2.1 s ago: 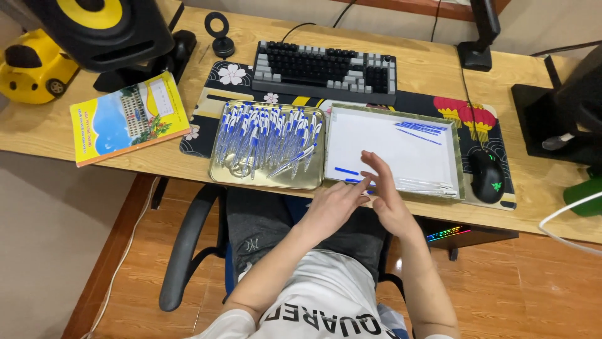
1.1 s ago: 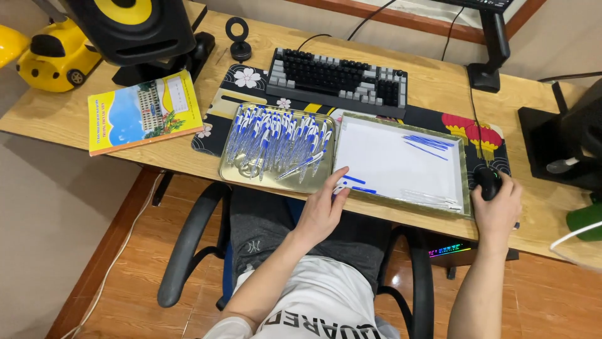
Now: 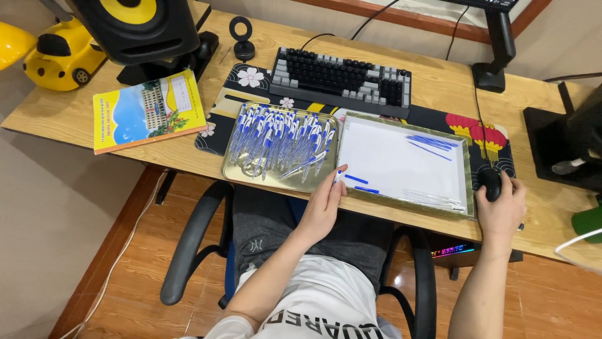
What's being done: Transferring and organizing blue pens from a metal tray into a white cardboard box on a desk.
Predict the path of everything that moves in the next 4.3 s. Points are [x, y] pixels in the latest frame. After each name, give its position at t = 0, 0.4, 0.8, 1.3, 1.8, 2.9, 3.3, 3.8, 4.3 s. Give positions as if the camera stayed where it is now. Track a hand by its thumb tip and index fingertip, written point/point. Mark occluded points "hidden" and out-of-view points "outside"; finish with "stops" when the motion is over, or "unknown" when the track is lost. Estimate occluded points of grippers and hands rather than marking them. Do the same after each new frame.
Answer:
blue and clear ballpoint pen: [339, 184] [337, 196] [332, 193] [313, 183] [288, 128] hidden hidden hidden hidden
blue and clear ballpoint pen: hidden hidden hidden hidden hidden [350, 196] [327, 179] [330, 182] [332, 191]
left hand: [340, 185]/[347, 167] [343, 188]/[346, 170] [336, 183]/[330, 158] [308, 165]/[304, 149] [299, 125]/[291, 116] [350, 167]/[358, 168] [336, 181]/[330, 176] [336, 184]/[332, 181] [340, 193]/[335, 187]
right hand: [484, 189]/[504, 172] [484, 189]/[507, 173] [485, 185]/[504, 173] [486, 185]/[506, 173] [491, 173]/[492, 168] [357, 200]/[353, 183] [419, 157]/[421, 145] [355, 136]/[353, 128] [355, 133]/[353, 133]

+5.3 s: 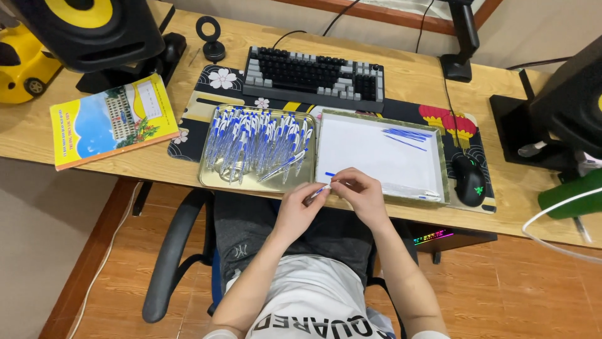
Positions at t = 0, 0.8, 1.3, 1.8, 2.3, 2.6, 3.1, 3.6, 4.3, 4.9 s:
black computer mouse: [468, 180] [468, 180] [468, 180] [468, 180] [465, 171] [467, 171] [464, 171] [463, 173] [468, 166] [470, 178]
blue and clear ballpoint pen: [314, 194] [317, 196] [314, 194] [304, 191] [306, 191] [305, 192] [301, 192] [301, 196] [300, 199] [309, 202]
thin blue ink refill: [405, 142] [405, 142] [405, 142] [405, 142] [405, 142] [405, 142] [405, 142] [405, 142] [405, 142] [409, 159]
left hand: [327, 193]/[328, 188] [327, 198]/[328, 188] [326, 194]/[327, 188] [310, 188]/[318, 180] [310, 190]/[319, 182] [310, 191]/[319, 183] [309, 191]/[313, 185] [312, 193]/[314, 193] [313, 194]/[313, 195] [323, 201]/[322, 197]
right hand: [331, 185]/[332, 179] [330, 184]/[331, 176] [329, 188]/[330, 183] [474, 148]/[483, 145] [465, 165]/[475, 156] [465, 166]/[478, 160] [460, 166]/[469, 158] [461, 166]/[466, 159] [460, 164]/[485, 153] [406, 145]/[406, 141]

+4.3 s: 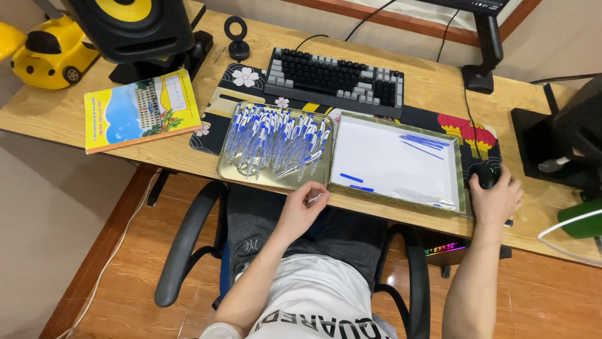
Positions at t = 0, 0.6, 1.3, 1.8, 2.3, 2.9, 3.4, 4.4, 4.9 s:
blue and clear ballpoint pen: [314, 199] [322, 203] [334, 197] [335, 201] [327, 198] [324, 197] [326, 197] [328, 198] [331, 200]
blue pen plunger: [352, 178] [352, 178] [352, 178] [352, 178] [352, 178] [351, 177] [352, 179] [352, 185] [356, 192]
thin blue ink refill: [422, 150] [423, 168] [359, 191] [363, 197] hidden hidden hidden hidden hidden
left hand: [327, 195]/[327, 196] [336, 203]/[335, 199] [350, 194]/[354, 189] [351, 201]/[354, 196] [342, 196]/[347, 191] [339, 195]/[344, 191] [339, 195]/[339, 189] [341, 198]/[340, 190] [340, 201]/[343, 192]
right hand: [476, 176]/[502, 167] [421, 154]/[422, 150] [375, 199]/[367, 193] [381, 200]/[374, 195] [355, 173]/[352, 167] [348, 175]/[349, 165] [348, 181]/[355, 171] [342, 191]/[346, 183] [346, 199]/[346, 192]

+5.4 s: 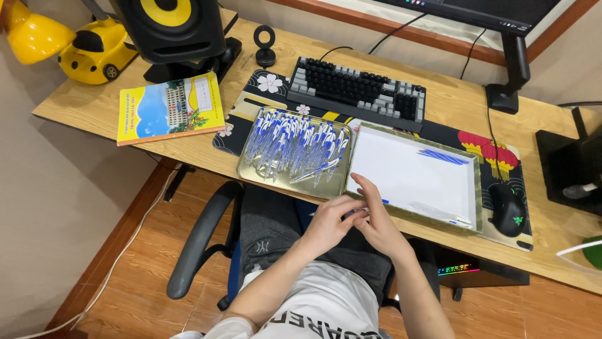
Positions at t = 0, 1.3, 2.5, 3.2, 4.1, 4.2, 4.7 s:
black computer mouse: [506, 209] [507, 201] [496, 196] [491, 194] [504, 202] [499, 198] [490, 192]
blue and clear ballpoint pen: [354, 213] [340, 207] [335, 204] [337, 212] [333, 204] stops
left hand: [364, 213]/[371, 206] [340, 194]/[334, 168] [335, 193]/[328, 165] [338, 197]/[336, 181] [333, 193]/[326, 167] [334, 193]/[328, 168] [336, 193]/[331, 173]
right hand: [353, 221]/[355, 175] [501, 202]/[525, 193] [490, 200]/[510, 186] [485, 199]/[497, 183] [495, 205]/[520, 193] [491, 203]/[513, 187] [481, 199]/[491, 182]

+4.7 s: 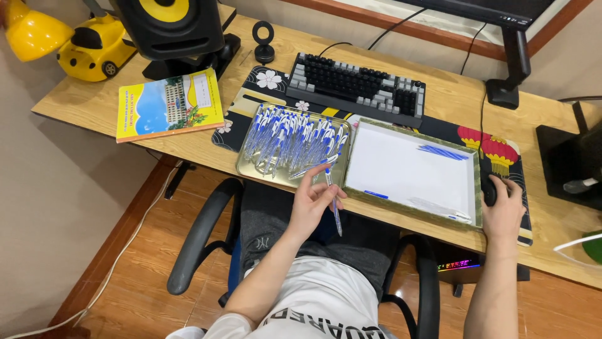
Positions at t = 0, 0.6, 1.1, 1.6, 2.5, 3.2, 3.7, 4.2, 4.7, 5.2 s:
black computer mouse: [490, 186] [499, 190] stops
blue and clear ballpoint pen: [334, 202] [340, 203] [335, 202] [325, 195] [323, 187] hidden hidden hidden hidden hidden
left hand: [335, 188]/[331, 169] [339, 191]/[336, 179] [333, 183]/[327, 165] [317, 175]/[309, 161] [314, 171]/[310, 158] [301, 125]/[293, 118] [364, 198]/[366, 193] [356, 192]/[353, 189] [357, 197]/[358, 183] [388, 333]/[427, 326]
right hand: [482, 194]/[491, 177] [492, 193]/[511, 179] [493, 198]/[515, 185] [492, 198]/[517, 186] [492, 197]/[514, 185] [491, 198]/[512, 187] [497, 189]/[519, 186] [492, 196]/[514, 187] stops

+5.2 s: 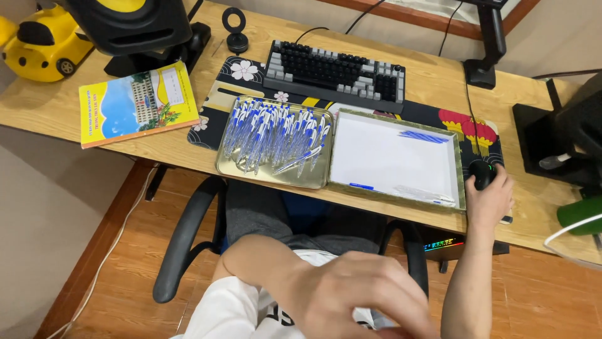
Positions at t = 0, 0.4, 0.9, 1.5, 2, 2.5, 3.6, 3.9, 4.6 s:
clear pen barrel with white clip: hidden hidden hidden hidden hidden [412, 179] [378, 177] [344, 174] [332, 183]
left hand: outside/[424, 335] outside/[435, 331] [407, 327]/[445, 337] [396, 272]/[397, 286] [341, 176]/[351, 163] [334, 190]/[345, 186] unknown
right hand: [474, 178]/[495, 168] [473, 178]/[491, 168] [470, 177]/[484, 165] [472, 175]/[492, 165] [442, 169]/[437, 169] [418, 183]/[413, 181] [335, 151]/[335, 143] [333, 155]/[333, 149] [335, 168]/[336, 157]

